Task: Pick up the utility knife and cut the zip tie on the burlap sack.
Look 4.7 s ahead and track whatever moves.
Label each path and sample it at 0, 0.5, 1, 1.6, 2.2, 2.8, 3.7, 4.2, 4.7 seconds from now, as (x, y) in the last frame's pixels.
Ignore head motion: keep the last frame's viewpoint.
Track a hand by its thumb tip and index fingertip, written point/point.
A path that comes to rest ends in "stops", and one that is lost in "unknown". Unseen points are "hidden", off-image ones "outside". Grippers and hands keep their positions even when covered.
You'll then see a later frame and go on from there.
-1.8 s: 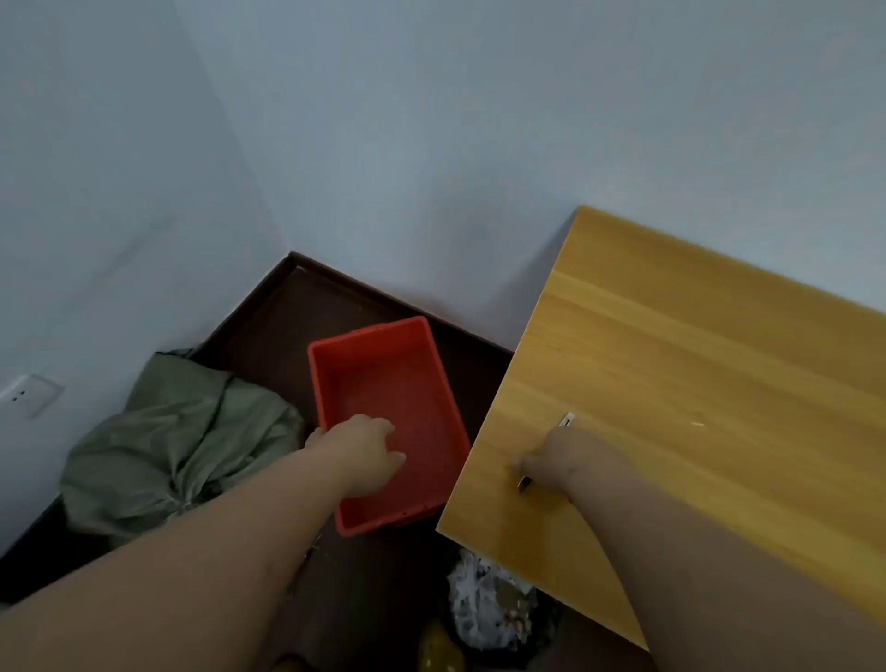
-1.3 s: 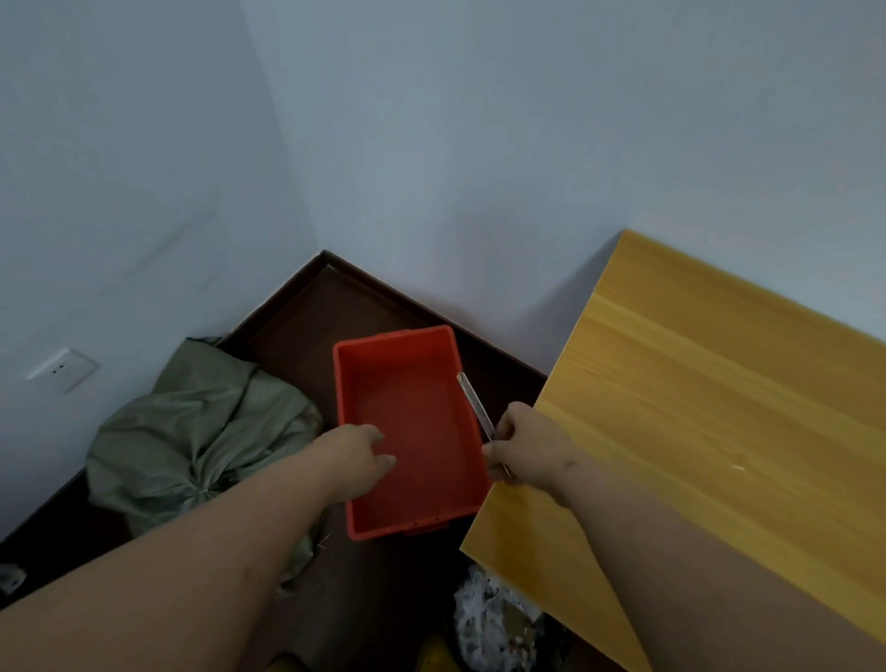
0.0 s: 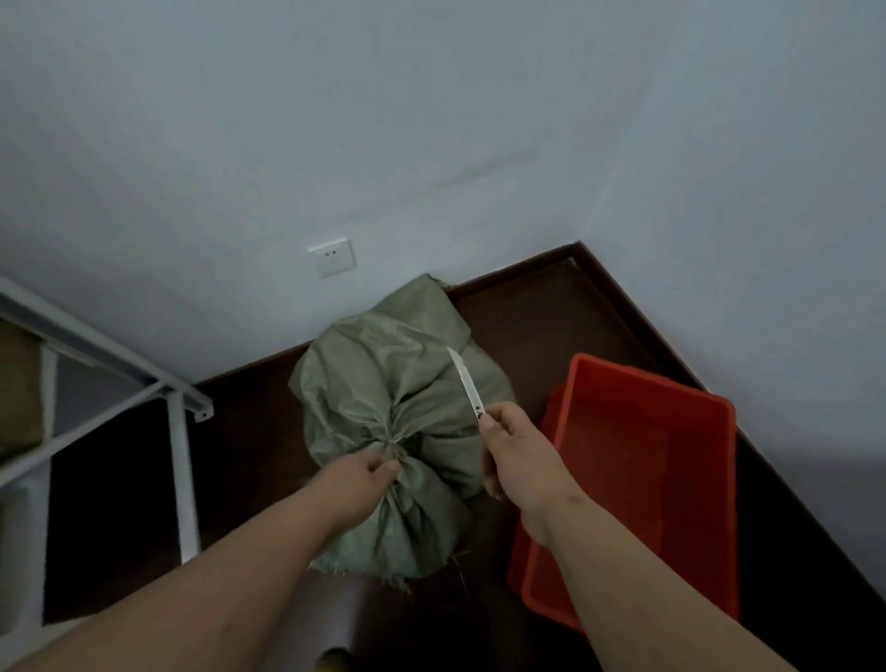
silver utility knife: (476, 403) (424, 451) (427, 437) (409, 437) (398, 444) (400, 440) (404, 440) (402, 444) (407, 435)
green woven sack: (399, 423) (399, 423) (398, 441) stops
left hand: (398, 458)/(396, 476) (372, 450)/(366, 438) (405, 442)/(402, 433) (383, 435)/(379, 445) (380, 428)/(376, 434) (387, 425)/(381, 431) (394, 428)/(386, 434) (391, 421)/(384, 428) (397, 427)/(390, 434)
right hand: (483, 418)/(468, 425) (426, 459)/(420, 466) (426, 442)/(421, 445) (409, 443)/(405, 446) (399, 447)/(404, 456) (402, 443)/(403, 449) (403, 445)/(404, 447) (399, 449)/(401, 450) (406, 440)/(408, 441)

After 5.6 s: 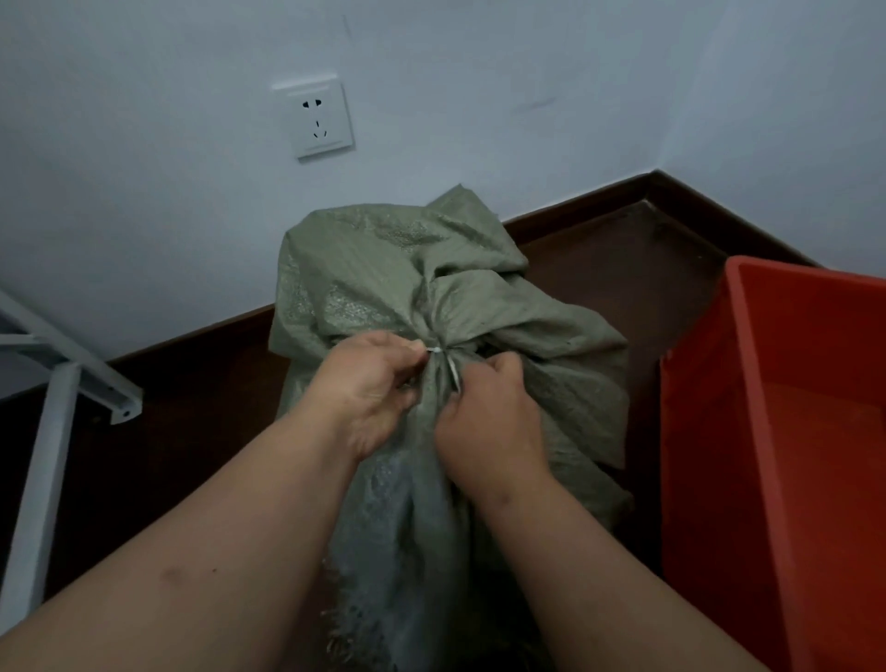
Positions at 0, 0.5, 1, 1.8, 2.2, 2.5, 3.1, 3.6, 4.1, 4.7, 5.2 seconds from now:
silver utility knife: (454, 376) (463, 342) (451, 352) (455, 348) (453, 351) (445, 354) (438, 358) (458, 377) (496, 361) (517, 372) (541, 306)
white zip tie: (433, 349) (414, 335) (421, 337) (433, 324) (415, 323) (417, 324) (419, 326) (392, 259) (416, 403) (416, 388) (450, 335)
left hand: (426, 349)/(415, 349) (403, 333)/(393, 337) (404, 325)/(402, 336) (415, 316)/(420, 327) (401, 317)/(403, 328) (406, 318)/(408, 331) (402, 314)/(399, 323) (372, 255)/(370, 261) (402, 395)/(380, 384) (445, 395)/(436, 401) (407, 309)/(417, 320)
right hand: (455, 388)/(457, 391) (459, 356)/(475, 377) (453, 360)/(462, 383) (455, 351)/(465, 368) (448, 364)/(461, 391) (442, 362)/(460, 388) (436, 362)/(444, 378) (458, 386)/(477, 415) (497, 374)/(497, 392) (492, 379)/(487, 401) (509, 321)/(508, 343)

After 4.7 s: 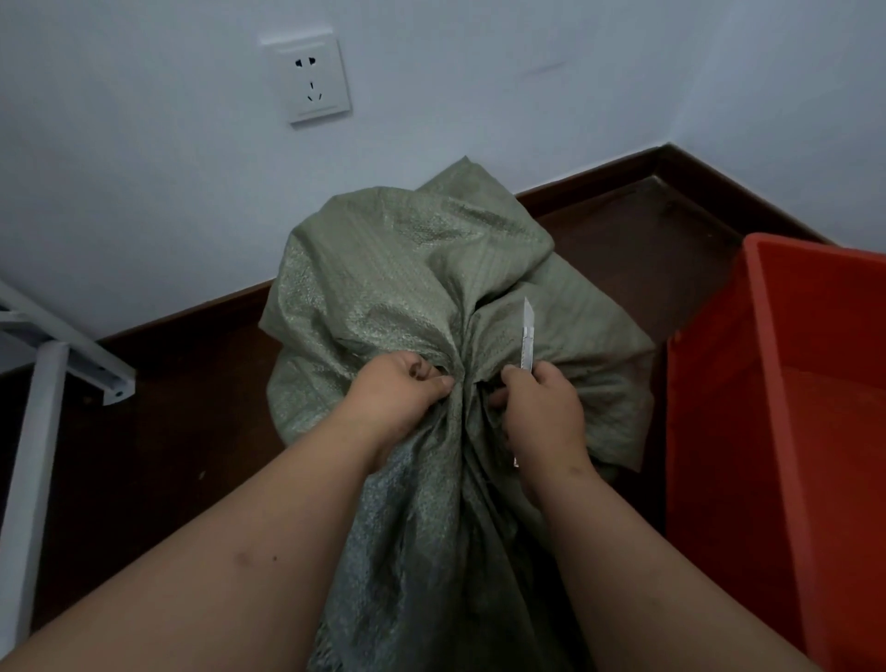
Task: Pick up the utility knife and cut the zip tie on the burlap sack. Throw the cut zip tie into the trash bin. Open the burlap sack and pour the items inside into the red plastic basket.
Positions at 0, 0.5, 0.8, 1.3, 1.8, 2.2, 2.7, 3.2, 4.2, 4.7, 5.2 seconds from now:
silver utility knife: (527, 353) (554, 284) (521, 312) (677, 324) outside outside hidden hidden hidden hidden hidden
white zip tie: (419, 370) (457, 314) (479, 329) (639, 342) outside hidden hidden hidden hidden hidden hidden
green woven sack: (454, 377) (454, 377) (454, 377) (454, 377) (454, 377) (454, 377) (454, 377) (454, 377) (454, 377) (454, 377) (467, 398)
left hand: (450, 377)/(440, 383) (410, 286)/(422, 298) (473, 309)/(486, 320) (620, 321)/(648, 331) outside outside unknown
right hand: (500, 361)/(494, 384) (521, 299)/(519, 323) (475, 326)/(493, 353) (662, 337)/(650, 344) outside unknown

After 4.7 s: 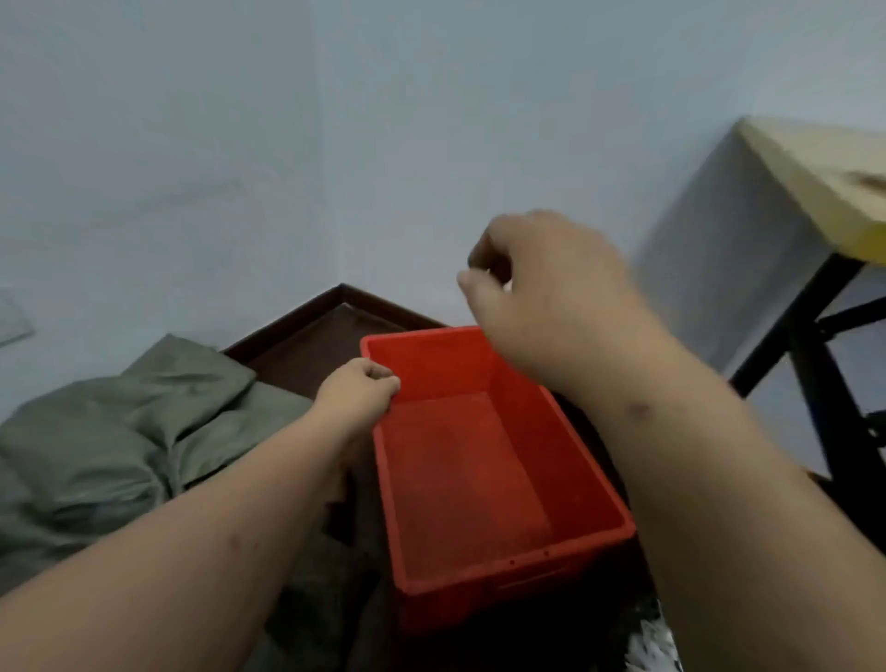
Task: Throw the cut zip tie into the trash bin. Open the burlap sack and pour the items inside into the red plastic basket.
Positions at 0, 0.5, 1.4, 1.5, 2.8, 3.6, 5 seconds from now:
green woven sack: (152, 457) (162, 505) (167, 529) (174, 522) outside outside outside
left hand: (400, 385)/(400, 386) (208, 523)/(117, 496) (189, 502)/(205, 503) (187, 492)/(200, 476) outside outside/(276, 12) outside
right hand: (462, 264)/(468, 267) (279, 573)/(294, 564) (199, 604)/(210, 543) (214, 525)/(271, 484) outside (509, 112)/(499, 105) outside

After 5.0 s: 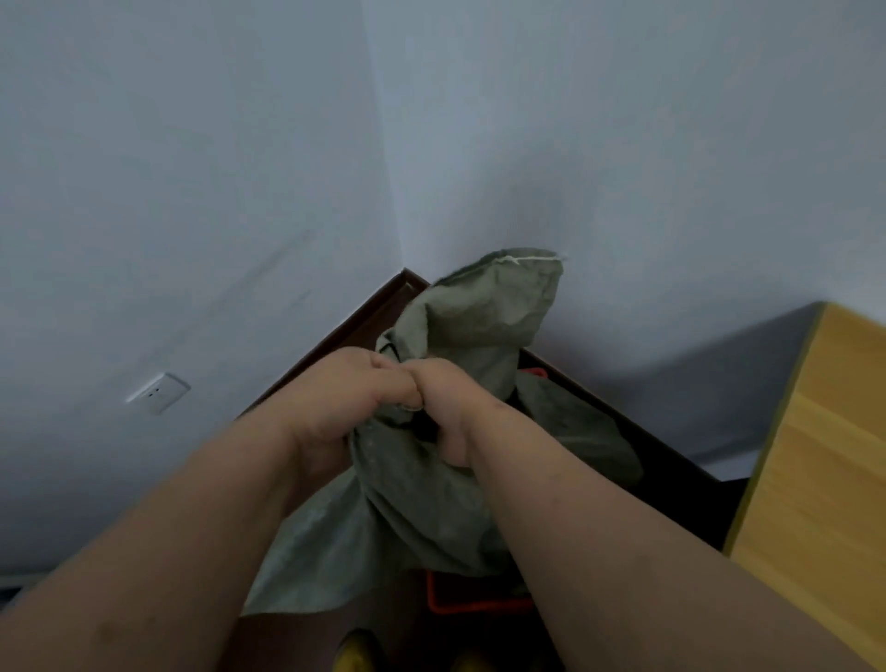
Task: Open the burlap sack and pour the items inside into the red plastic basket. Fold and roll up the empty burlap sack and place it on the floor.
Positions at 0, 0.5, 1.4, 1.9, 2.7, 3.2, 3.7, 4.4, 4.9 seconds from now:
green woven sack: (436, 450) (413, 471) (522, 436) (504, 421) (614, 320) (478, 176) (252, 368) hidden outside
left hand: (425, 413)/(423, 408) (304, 419)/(327, 350) (479, 520)/(451, 530) (351, 348)/(375, 357) outside unknown
right hand: (386, 376)/(381, 374) (395, 341)/(391, 333) unknown

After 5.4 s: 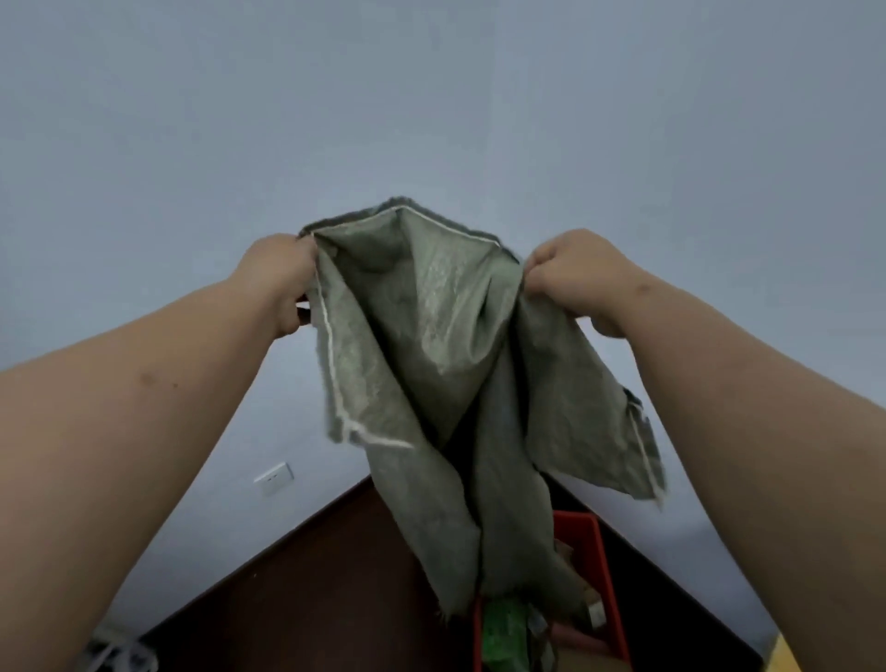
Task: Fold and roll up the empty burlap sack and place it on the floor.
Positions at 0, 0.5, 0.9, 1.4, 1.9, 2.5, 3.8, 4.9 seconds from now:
green woven sack: (457, 395) (444, 428) (435, 437) (420, 399) (404, 435) (398, 412) (397, 409) (352, 397)
left hand: (316, 250)/(333, 255) (310, 259)/(326, 263) (353, 234)/(364, 253) (183, 198)/(195, 227) (415, 332)/(415, 280) (351, 294)/(324, 240) (354, 244)/(373, 268) (282, 340)/(301, 310)
right hand: (538, 288)/(524, 296) (513, 386)/(518, 373) (445, 378)/(450, 378) (507, 321)/(511, 322) (399, 294)/(404, 302) (456, 295)/(462, 317) (428, 241)/(435, 255) (397, 299)/(382, 303)

